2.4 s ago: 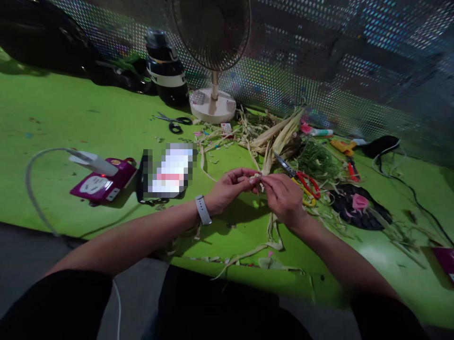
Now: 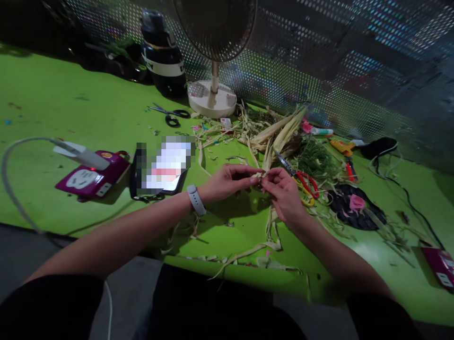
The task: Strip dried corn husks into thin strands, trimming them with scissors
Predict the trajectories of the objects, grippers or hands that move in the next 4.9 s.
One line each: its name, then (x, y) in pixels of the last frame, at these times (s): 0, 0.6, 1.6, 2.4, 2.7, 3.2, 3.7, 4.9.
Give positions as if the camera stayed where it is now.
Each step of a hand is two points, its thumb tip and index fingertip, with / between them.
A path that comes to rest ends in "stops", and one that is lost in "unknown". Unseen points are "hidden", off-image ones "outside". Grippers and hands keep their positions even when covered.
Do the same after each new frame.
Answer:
knotted corn husk piece: (259, 177) (259, 178) (256, 176) (257, 174) (257, 177) (250, 179) (254, 181) (254, 178)
left hand: (260, 182)/(265, 173) (259, 181)/(262, 173) (255, 168)/(257, 169) (261, 172)/(267, 174) (259, 172)/(262, 179) (257, 165)/(256, 180) (261, 175)/(257, 184) (263, 182)/(257, 183)
right hand: (261, 181)/(268, 175) (261, 179)/(265, 171) (263, 177)/(266, 184) (253, 182)/(252, 191) (245, 190)/(248, 193) (244, 193)/(249, 200) (257, 178)/(261, 193) (250, 189)/(251, 198)

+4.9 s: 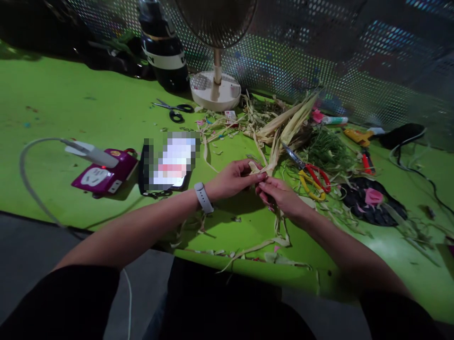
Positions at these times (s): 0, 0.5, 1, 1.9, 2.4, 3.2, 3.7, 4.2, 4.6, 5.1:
knotted corn husk piece: (260, 173) (254, 157) (259, 166) (261, 173) (259, 178) (260, 182) (264, 187) (267, 179) (262, 178) (262, 179)
left hand: (270, 177)/(264, 178) (260, 159)/(259, 159) (264, 167)/(265, 164) (266, 171)/(264, 166) (271, 182)/(266, 183) (266, 197)/(267, 185) (265, 187)/(266, 188) (265, 175)/(266, 178) (271, 180)/(270, 179) (270, 181)/(270, 182)
right hand: (256, 184)/(257, 194) (257, 178)/(260, 187) (256, 178)/(254, 191) (253, 191)/(262, 205) (261, 171)/(265, 186) (269, 180)/(278, 195) (261, 180)/(272, 193) (271, 170)/(274, 187) (266, 173)/(267, 191) (267, 173)/(270, 188)

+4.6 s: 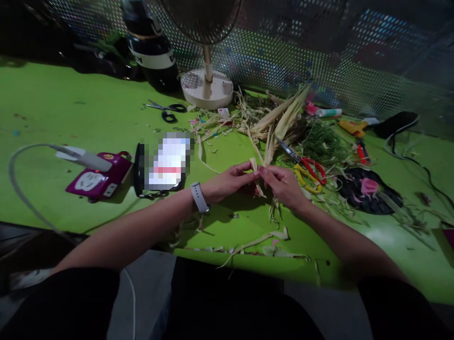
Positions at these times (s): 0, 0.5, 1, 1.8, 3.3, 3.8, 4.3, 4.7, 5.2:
left hand: (265, 174)/(265, 174) (264, 175)/(265, 177) (266, 181)/(269, 180) (263, 171)/(262, 174) (262, 170)/(267, 175) (262, 168)/(258, 178) (262, 172)/(258, 179) (261, 169)/(258, 175) (257, 165)/(260, 168)

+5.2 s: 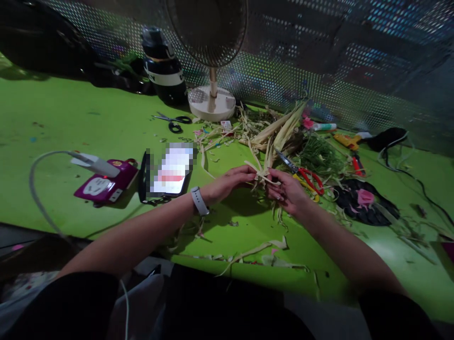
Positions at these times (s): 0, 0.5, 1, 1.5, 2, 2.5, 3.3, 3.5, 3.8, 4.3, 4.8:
knotted corn husk piece: (260, 176) (258, 175) (262, 178) (265, 182) (263, 183) (252, 166) (256, 183) (261, 178) (259, 178) (257, 179) (268, 172)
left hand: (257, 175)/(260, 177) (257, 174)/(258, 177) (262, 179)/(255, 192) (264, 183)/(258, 196) (261, 181)/(249, 192) (251, 164)/(250, 175) (253, 190)/(258, 193) (258, 179)/(258, 184) (263, 180)/(261, 182) (262, 179)/(260, 182) (241, 168)/(252, 165)
right hand: (267, 169)/(272, 181) (263, 173)/(267, 180) (259, 178)/(261, 185) (266, 171)/(268, 182) (273, 184)/(280, 201) (259, 188)/(264, 169) (261, 178)/(260, 179) (263, 173)/(264, 174) (261, 173)/(265, 174) (256, 170)/(263, 182) (276, 150)/(289, 159)

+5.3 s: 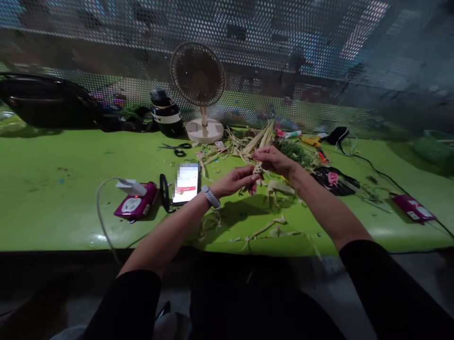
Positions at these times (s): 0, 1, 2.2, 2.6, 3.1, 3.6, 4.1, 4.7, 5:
knotted corn husk piece: (258, 172) (256, 168) (228, 155) (228, 159) (235, 164) (244, 168) (245, 170) (245, 174) (245, 175)
thin bent corn husk strand: (210, 170) (210, 170) (221, 159) stops
left hand: (261, 178)/(256, 184) (258, 172)/(256, 180) (230, 158)/(237, 167) (228, 158)/(234, 168) (239, 163)/(238, 177) (243, 168)/(244, 181) (250, 177)/(250, 180) (244, 173)/(243, 175) (246, 176)/(243, 177)
right hand: (251, 158)/(262, 162) (247, 164)/(254, 174) (225, 132)/(227, 136) (226, 128)/(229, 133) (235, 157)/(244, 172) (242, 164)/(247, 173) (241, 170)/(248, 176) (264, 164)/(265, 164) (261, 165)/(260, 167)

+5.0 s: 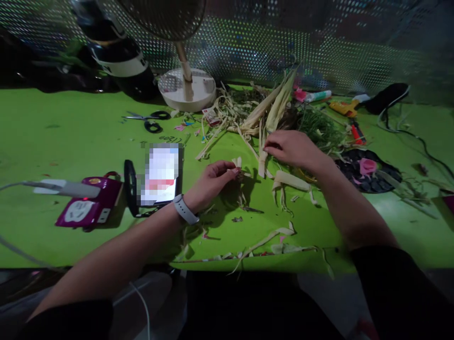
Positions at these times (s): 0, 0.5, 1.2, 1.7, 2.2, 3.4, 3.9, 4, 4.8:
knotted corn husk piece: (240, 174) (241, 178) (241, 188) stops
long flat corn husk strip: (262, 153) (261, 150) (266, 114) (229, 72) (227, 112) (233, 114) (234, 121) (232, 121) (240, 149)
left hand: (243, 170)/(240, 170) (242, 167)/(236, 170) (261, 145)/(262, 139) (252, 116)/(245, 123) (251, 132)/(240, 143) (250, 133)/(248, 145) (247, 140)/(242, 143) (247, 140)/(239, 145) (238, 127)/(233, 131)
right hand: (267, 149)/(265, 150) (257, 153)/(256, 154) (262, 135)/(262, 131) (265, 146)/(264, 152) (245, 155)/(256, 156) (244, 149)/(252, 152) (243, 144)/(249, 149) (240, 151)/(249, 152) (237, 147)/(243, 154)

